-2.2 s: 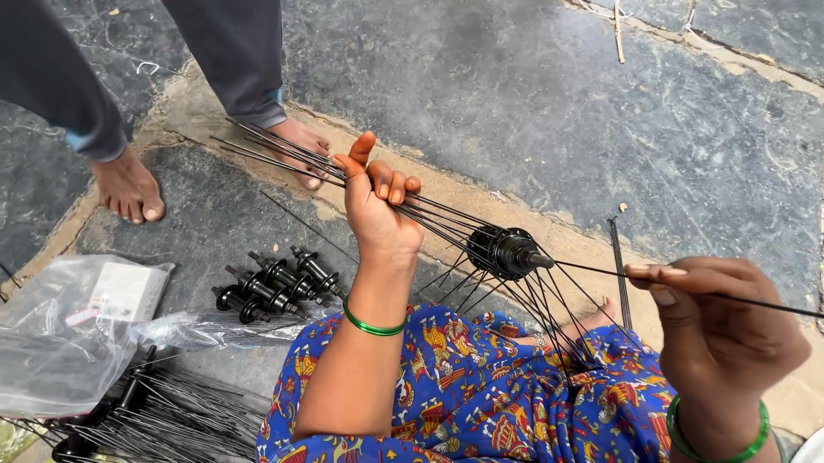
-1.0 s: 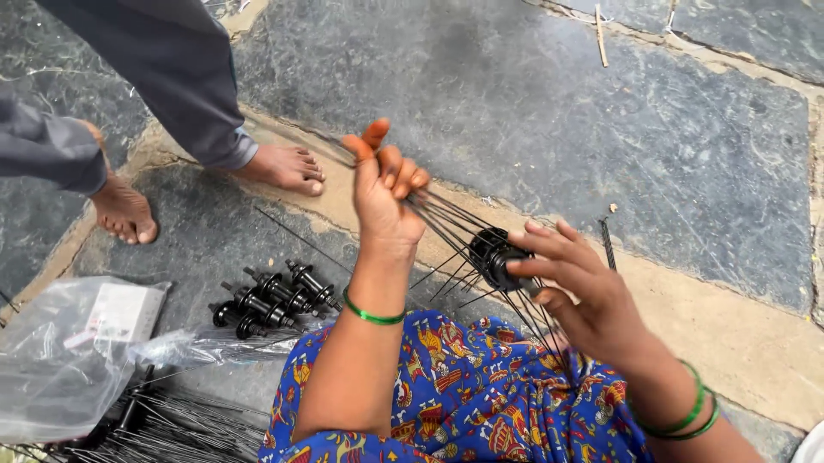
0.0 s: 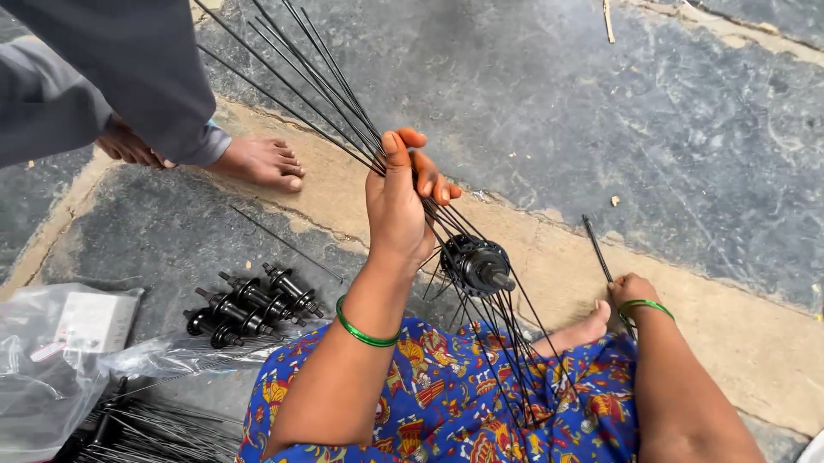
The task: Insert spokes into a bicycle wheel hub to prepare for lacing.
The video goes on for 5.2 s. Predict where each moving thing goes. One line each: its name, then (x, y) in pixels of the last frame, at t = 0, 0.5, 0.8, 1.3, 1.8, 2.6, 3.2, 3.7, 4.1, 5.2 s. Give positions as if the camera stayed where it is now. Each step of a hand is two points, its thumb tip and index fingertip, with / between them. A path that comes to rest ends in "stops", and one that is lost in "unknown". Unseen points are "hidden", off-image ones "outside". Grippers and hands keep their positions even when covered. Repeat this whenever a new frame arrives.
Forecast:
black wheel hub with spokes: (475, 265) (472, 264) (471, 262) (472, 262) (474, 262) (474, 260) (476, 259) (475, 257) (477, 258) (496, 265)
small bunch of black spokes: (608, 274) (730, 236) hidden hidden hidden hidden outside hidden hidden hidden
small bunch of black spokes: hidden (597, 306) (597, 306) (597, 306) (597, 306) (597, 306) (597, 306) (597, 306) (628, 261) (759, 245)
left hand: (385, 140)/(424, 146) (386, 139)/(425, 145) (387, 139)/(424, 145) (390, 138)/(427, 145) (391, 138)/(429, 146) (387, 139)/(425, 146) (386, 139)/(424, 146) (384, 142)/(421, 149) (377, 143)/(413, 148) (427, 130)/(465, 142)
right hand: (607, 284)/(614, 290) (748, 205)/(757, 201) (725, 272)/(732, 282) (637, 312)/(636, 308) (574, 312)/(566, 301) (638, 292)/(615, 278) (648, 317)/(632, 313) (626, 276)/(675, 180) (621, 276)/(637, 287) outside

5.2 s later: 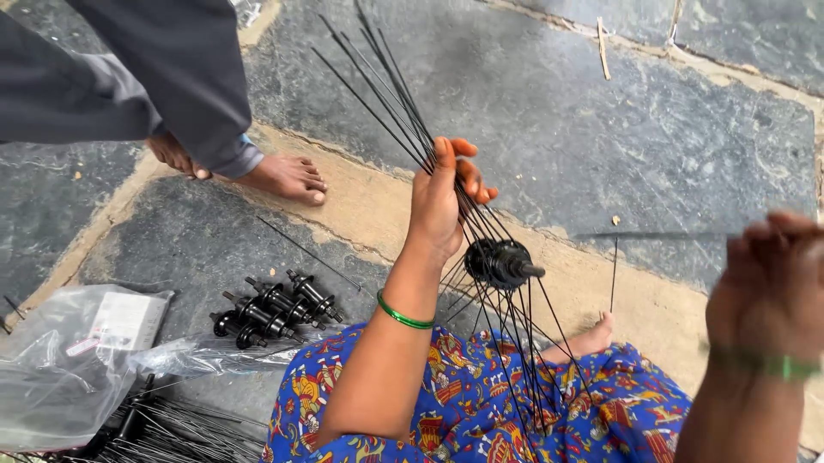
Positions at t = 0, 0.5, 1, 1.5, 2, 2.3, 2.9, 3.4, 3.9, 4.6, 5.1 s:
black wheel hub with spokes: (498, 262) (448, 295) (471, 285) (473, 283) (465, 284) (466, 285) (470, 281) (471, 279) (471, 278) (487, 252) (498, 234)
small bunch of black spokes: (721, 235) (636, 343) (718, 416) (635, 402) (634, 432) (672, 424) (690, 394) (663, 410) (551, 366) hidden hidden
left hand: (440, 141)/(473, 154) (477, 160)/(495, 190) (477, 148)/(495, 182) (475, 147)/(494, 179) (460, 150)/(480, 178) (458, 147)/(476, 178) (467, 143)/(488, 174) (468, 143)/(491, 175) (458, 139)/(482, 168) (409, 143)/(438, 151) (412, 143)/(447, 152)
right hand: (812, 248)/(801, 243) (681, 334)/(701, 344) (644, 353)/(670, 357) (592, 344)/(592, 355) (571, 389)/(565, 385) (566, 401)/(568, 391) (618, 339)/(635, 326) (568, 348)/(580, 347) (513, 343)/(518, 279) (621, 291)/(633, 299) (627, 281)/(633, 286)

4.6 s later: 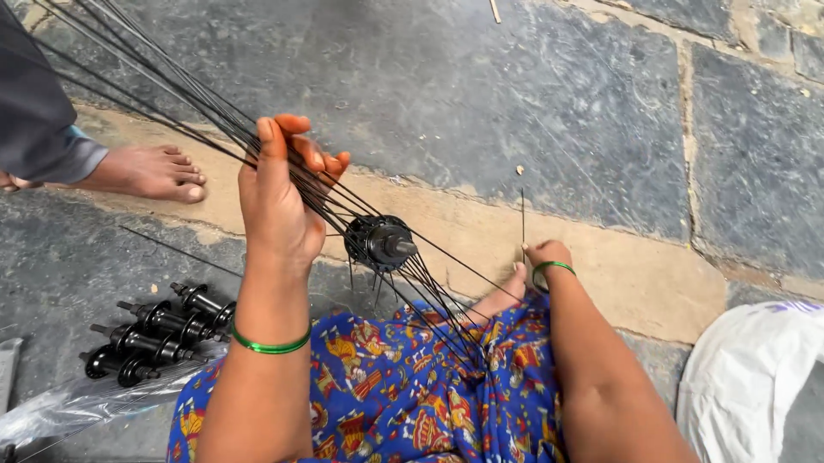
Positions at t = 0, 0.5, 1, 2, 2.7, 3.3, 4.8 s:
black wheel hub with spokes: (379, 242) (386, 221) (394, 210) (390, 216) (386, 219) (388, 205) (408, 228)
single black spoke: (523, 238) (532, 232) (517, 221) hidden hidden hidden hidden
left hand: (260, 125)/(303, 131) (264, 124)/(313, 131) (239, 159)/(302, 161) (230, 158)/(296, 164) (230, 162)/(299, 169) (258, 141)/(320, 146) (249, 171)/(311, 175)
right hand: (525, 245)/(536, 251) (530, 234)/(536, 238) (512, 226)/(518, 230) unknown

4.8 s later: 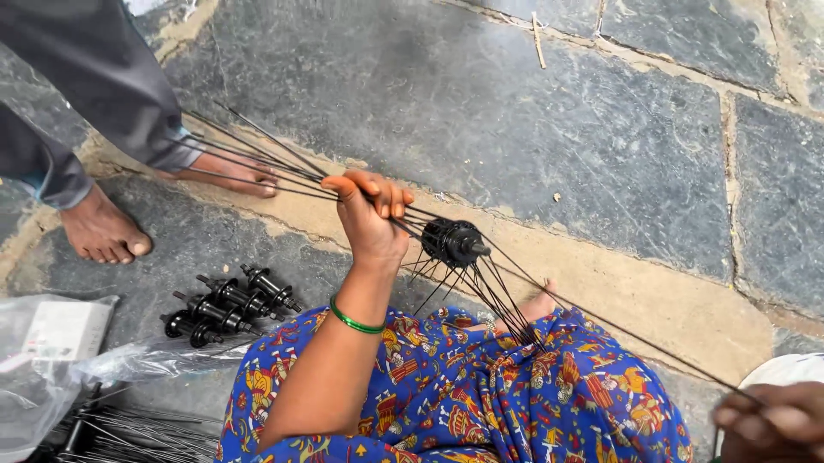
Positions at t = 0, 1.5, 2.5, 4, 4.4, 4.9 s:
black wheel hub with spokes: (452, 242) (480, 265) (518, 245) (522, 257) (518, 245) (507, 235)
left hand: (326, 184)/(372, 191) (402, 132)/(448, 158) (638, 62)/(619, 102) (773, 139)/(719, 148) (749, 126)/(676, 161) (716, 177)/(672, 165)
right hand: (720, 427)/(713, 409) (533, 192)/(503, 182) (657, 110)/(658, 92) (445, 271)/(444, 220) (571, 271)/(563, 255) (570, 257)/(555, 250)

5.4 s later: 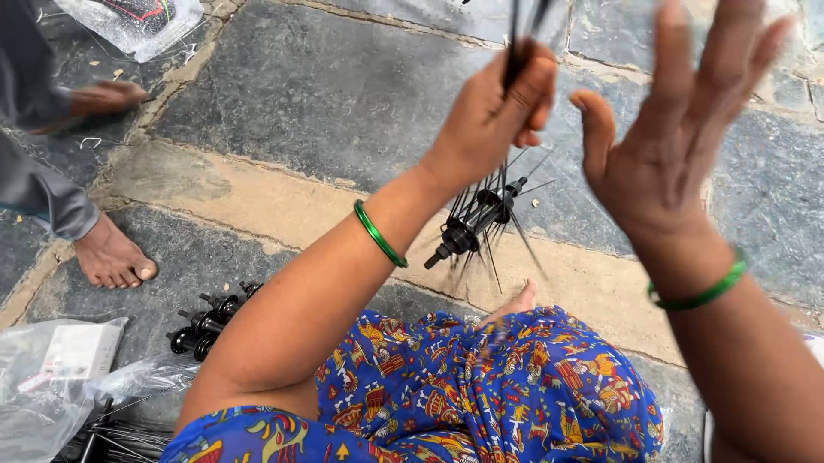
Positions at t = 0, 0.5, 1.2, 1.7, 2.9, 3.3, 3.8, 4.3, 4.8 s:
black wheel hub with spokes: (478, 221) (445, 236) (455, 222) (453, 230) (464, 252) (467, 249) (472, 241) (479, 246) (481, 250)
left hand: (550, 76)/(563, 79) (528, 91)/(544, 72) (506, 75)/(531, 105) (571, 110)/(583, 142) (518, 102)/(551, 34) (534, 103)/(580, 107) (581, 131)/(604, 173) (588, 93)/(606, 156) (625, 98)/(628, 173)
right hand: (590, 110)/(643, 43) (597, 163)/(593, 175) (536, 220)/(532, 214) (544, 230)/(552, 238) (497, 230)/(484, 236) (499, 226)/(487, 220) (519, 201)/(513, 201) (559, 232)/(546, 228) (572, 232)/(558, 229)

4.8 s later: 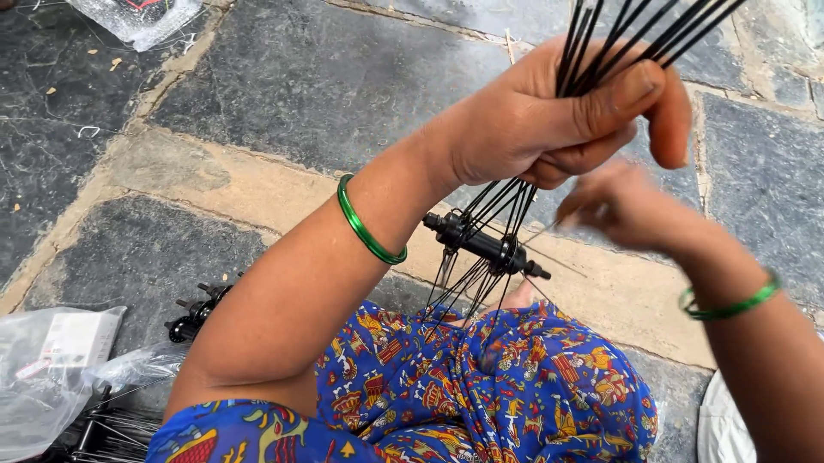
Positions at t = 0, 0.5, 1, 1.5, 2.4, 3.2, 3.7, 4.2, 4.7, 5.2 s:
black wheel hub with spokes: (482, 244) (493, 248) (489, 255) (485, 254) (497, 241) (464, 233) (477, 236) (474, 238) (470, 240) (479, 257)
left hand: (642, 86)/(639, 166) (711, 180)/(696, 232) (686, 147)/(668, 221) (653, 119)/(631, 203) (649, 97)/(636, 176) (648, 95)/(632, 163) (694, 109)/(684, 167) (746, 134)/(731, 133) (696, 173)/(670, 213) (690, 202)/(632, 265)
right hand: (574, 227)/(560, 224) (527, 210)/(518, 181) (518, 250)/(505, 241) (524, 250)/(505, 212) (577, 225)/(576, 218) (661, 192)/(652, 200) (650, 176)/(669, 135) (594, 219)/(603, 191) (511, 221)/(507, 210) (511, 207)/(511, 166)

